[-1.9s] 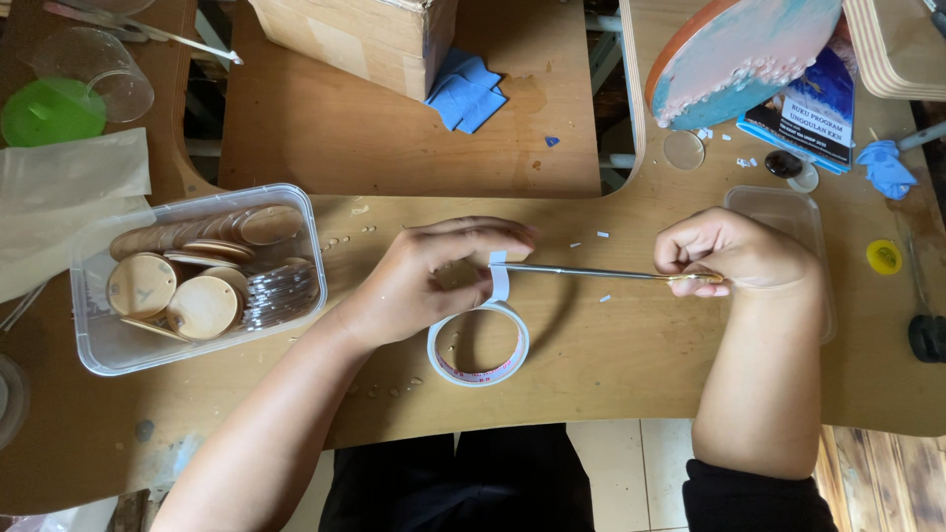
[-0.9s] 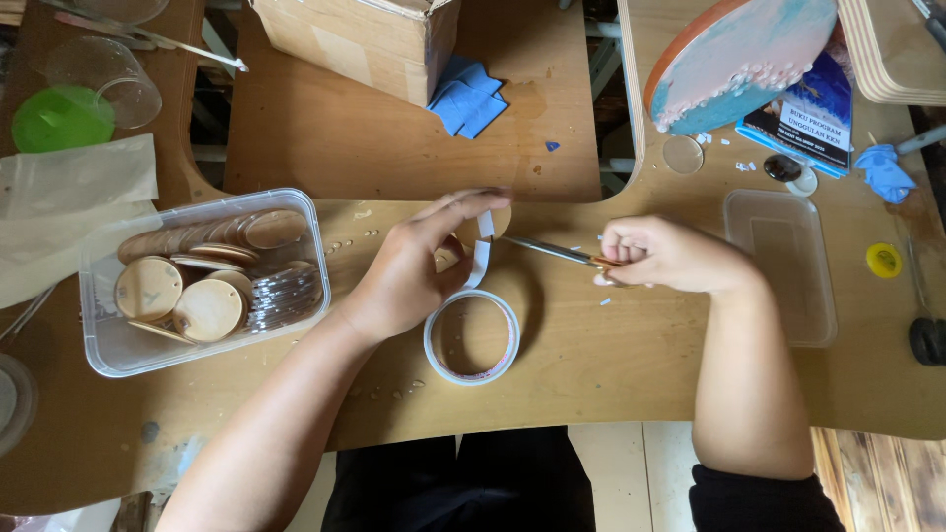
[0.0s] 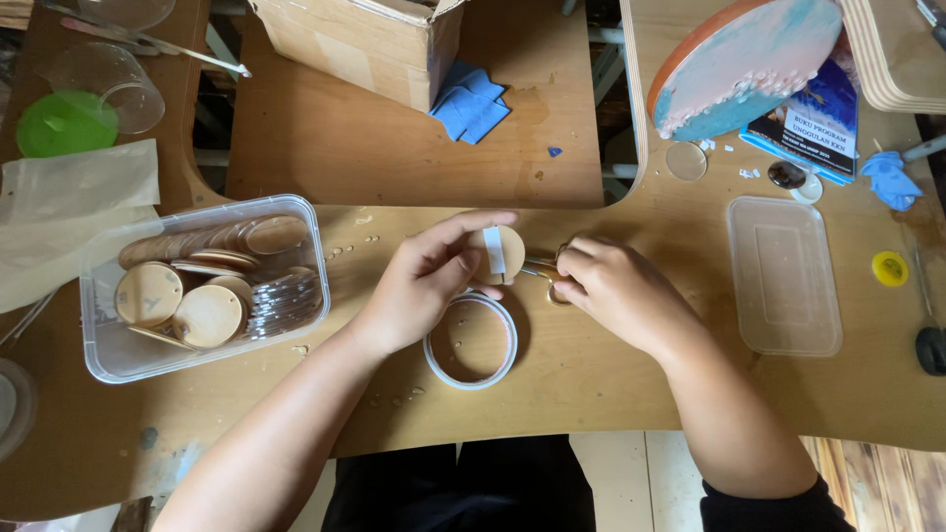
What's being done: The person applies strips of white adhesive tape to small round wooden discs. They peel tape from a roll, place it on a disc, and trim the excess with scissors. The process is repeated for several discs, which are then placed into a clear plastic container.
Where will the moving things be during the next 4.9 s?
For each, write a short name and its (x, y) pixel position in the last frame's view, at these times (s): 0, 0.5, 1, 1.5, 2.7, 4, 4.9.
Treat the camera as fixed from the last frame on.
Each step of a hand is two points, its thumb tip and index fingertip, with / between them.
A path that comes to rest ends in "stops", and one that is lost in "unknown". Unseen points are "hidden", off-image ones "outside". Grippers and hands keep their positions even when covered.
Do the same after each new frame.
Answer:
gold-handled metal scissors: (535, 267) (448, 241) stops
round wooden disc: (497, 253) (514, 264) (521, 280) (518, 275) (512, 275) (511, 288) (518, 273)
left hand: (474, 256)/(519, 206) (496, 263)/(520, 240) (506, 283)/(507, 268) (496, 266)/(497, 261) (513, 293)/(506, 253) (510, 270)/(507, 272) (515, 287)/(518, 247)
right hand: (565, 288)/(569, 282) (559, 248)/(556, 241) (530, 263)/(535, 269) (516, 293)/(525, 262) (533, 281)/(517, 271) (519, 298)/(518, 295) (532, 281)/(523, 277)

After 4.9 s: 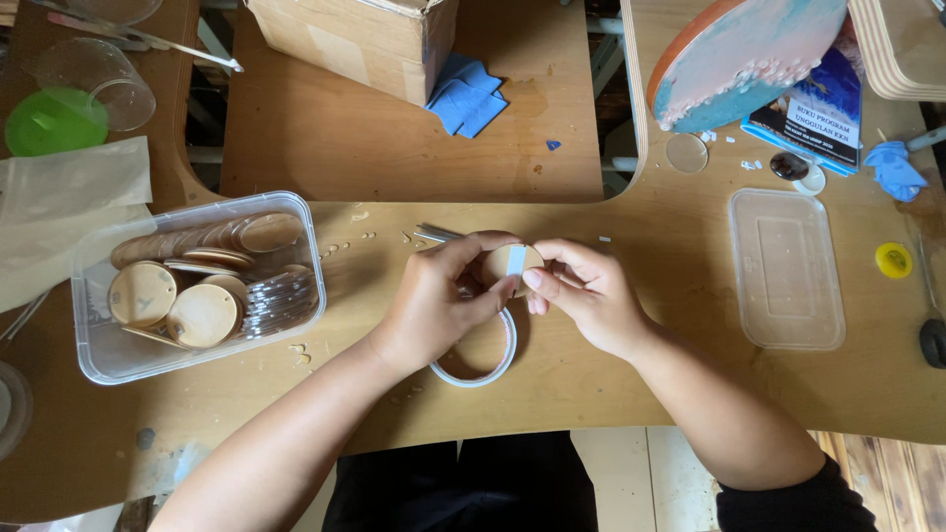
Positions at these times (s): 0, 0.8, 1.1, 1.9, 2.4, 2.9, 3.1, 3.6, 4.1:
left hand: (512, 282)/(513, 241) (510, 285)/(521, 243) (527, 298)/(526, 247) (521, 285)/(529, 257) (507, 281)/(519, 242) (495, 266)/(518, 245) (496, 271)/(522, 247) (488, 259)/(489, 220) (519, 279)/(522, 240)
right hand: (529, 275)/(520, 271) (531, 276)/(528, 275) (523, 276)/(540, 281) (538, 262)/(533, 282) (536, 271)/(524, 271) (539, 274)/(529, 269) (548, 263)/(530, 258) (541, 273)/(539, 254) (513, 301)/(539, 253)

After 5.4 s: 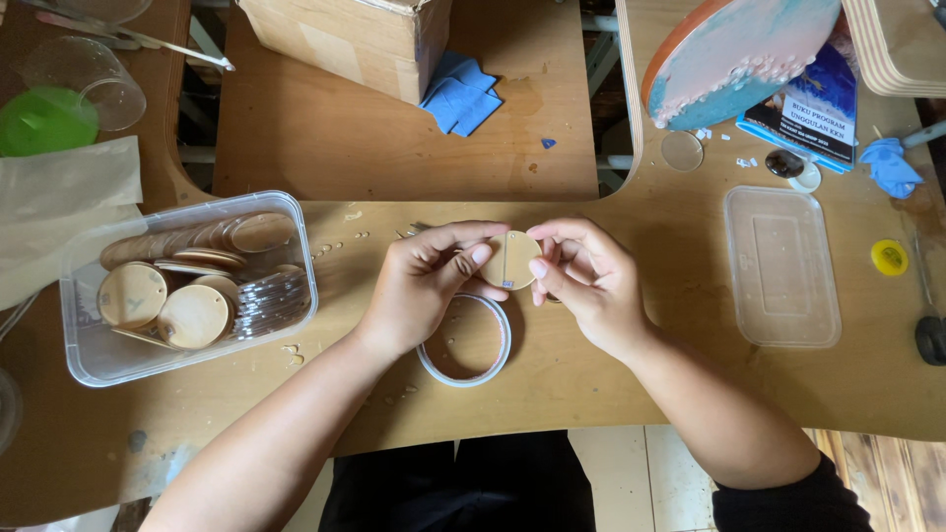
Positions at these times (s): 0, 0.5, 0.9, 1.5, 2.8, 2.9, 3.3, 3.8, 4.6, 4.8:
round wooden disc: (510, 260) (510, 259) (476, 239) (266, 254) hidden hidden hidden hidden hidden hidden
round wooden disc with red mark: (263, 232) (263, 232) (263, 232) hidden (239, 230) (210, 229) (478, 272) (507, 262) (513, 254) (510, 253)
left hand: (486, 250)/(503, 226) (487, 250)/(504, 226) (458, 226)/(464, 211) (237, 258)/(241, 243) (252, 225)/(243, 210) (232, 217)/(234, 203) (467, 262)/(467, 240) (493, 244)/(495, 231) (497, 267)/(501, 260) (495, 262)/(498, 254)

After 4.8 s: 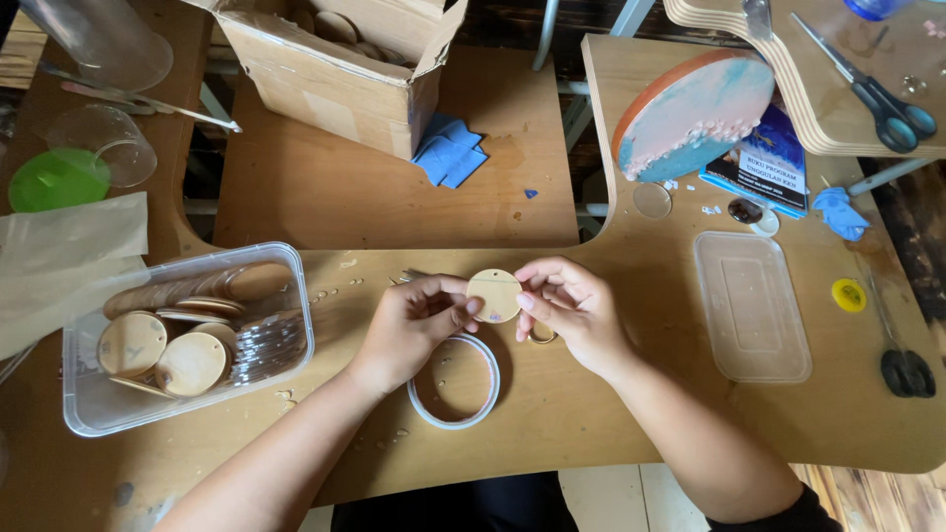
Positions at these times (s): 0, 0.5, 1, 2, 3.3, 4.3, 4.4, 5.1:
roll of white tape: (454, 380) (454, 380) (454, 380) (454, 380) (454, 380) (454, 380) (454, 380) (474, 384)
round wooden disc with red mark: (495, 296) (495, 286) (499, 314) (504, 313) (502, 306) (497, 311) (496, 308) (444, 264)
left hand: (481, 305)/(484, 297) (467, 292)/(470, 277) (498, 317)/(510, 298) (489, 307)/(494, 315) (485, 322)/(486, 299) (482, 312)/(474, 278) (486, 311)/(484, 289) (434, 269)/(420, 257)
right hand: (523, 298)/(519, 279) (522, 301)/(520, 278) (496, 338)/(507, 270) (522, 315)/(524, 311) (523, 301)/(520, 287) (506, 324)/(498, 277) (510, 317)/(500, 276) (490, 344)/(484, 337)

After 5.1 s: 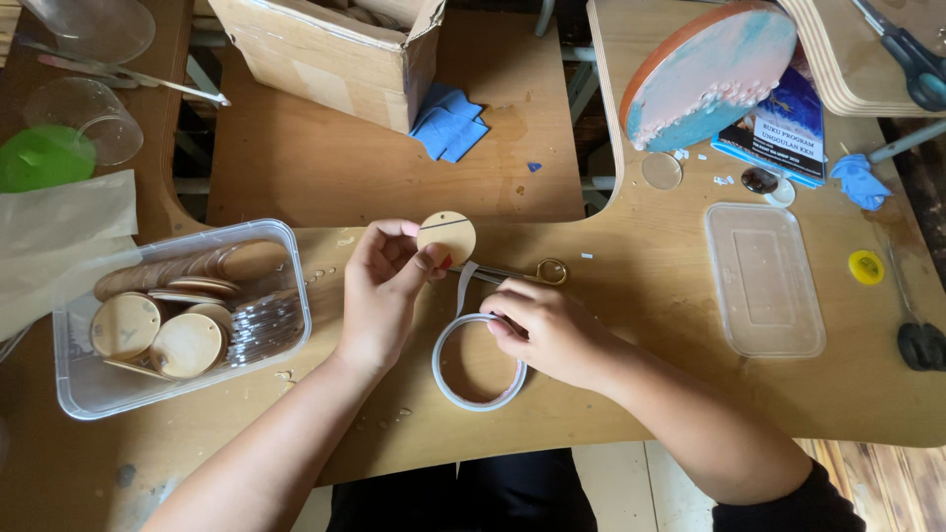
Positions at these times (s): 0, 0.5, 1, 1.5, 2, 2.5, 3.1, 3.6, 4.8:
gold-handled metal scissors: (503, 275) (503, 275) (503, 275) (503, 275) (503, 275) (503, 275) (503, 275) (522, 290) (524, 300)
roll of white tape: (479, 362) (493, 353) (532, 306) (546, 301) (521, 343) (482, 358) (484, 374) (461, 358) (441, 351)
round wooden disc with red mark: (446, 239) (443, 239) (445, 241) (487, 288) (489, 266) (486, 264) (500, 278) (481, 266) (466, 255)
left hand: (435, 245)/(421, 232) (428, 241)/(422, 235) (428, 245)/(424, 238) (484, 291)/(486, 272) (473, 264)/(493, 260) (485, 272)/(487, 264) (501, 292)/(504, 286) (476, 270)/(481, 272) (461, 256)/(467, 256)
right hand: (495, 321)/(488, 314) (503, 319)/(493, 304) (516, 293)/(512, 279) (516, 273)/(521, 259) (510, 303)/(503, 287) (496, 318)/(488, 307) (516, 285)/(513, 274) (565, 302)/(563, 287) (560, 324)/(566, 309)

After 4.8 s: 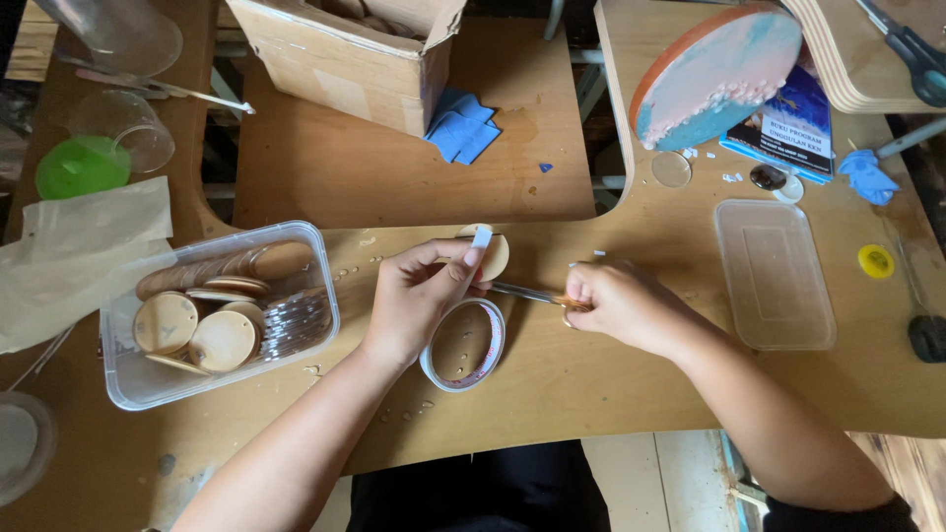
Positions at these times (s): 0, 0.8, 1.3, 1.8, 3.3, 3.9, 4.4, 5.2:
gold-handled metal scissors: (540, 296) (602, 293) (594, 296) (595, 298) (585, 298) (585, 298) (585, 298) (598, 276)
right hand: (574, 319)/(579, 305) (655, 328)/(640, 315) (635, 323)/(638, 319) (627, 340)/(622, 323) (621, 332)/(627, 325) (623, 331)/(629, 330) (627, 331)/(632, 331) (637, 314)/(641, 320)

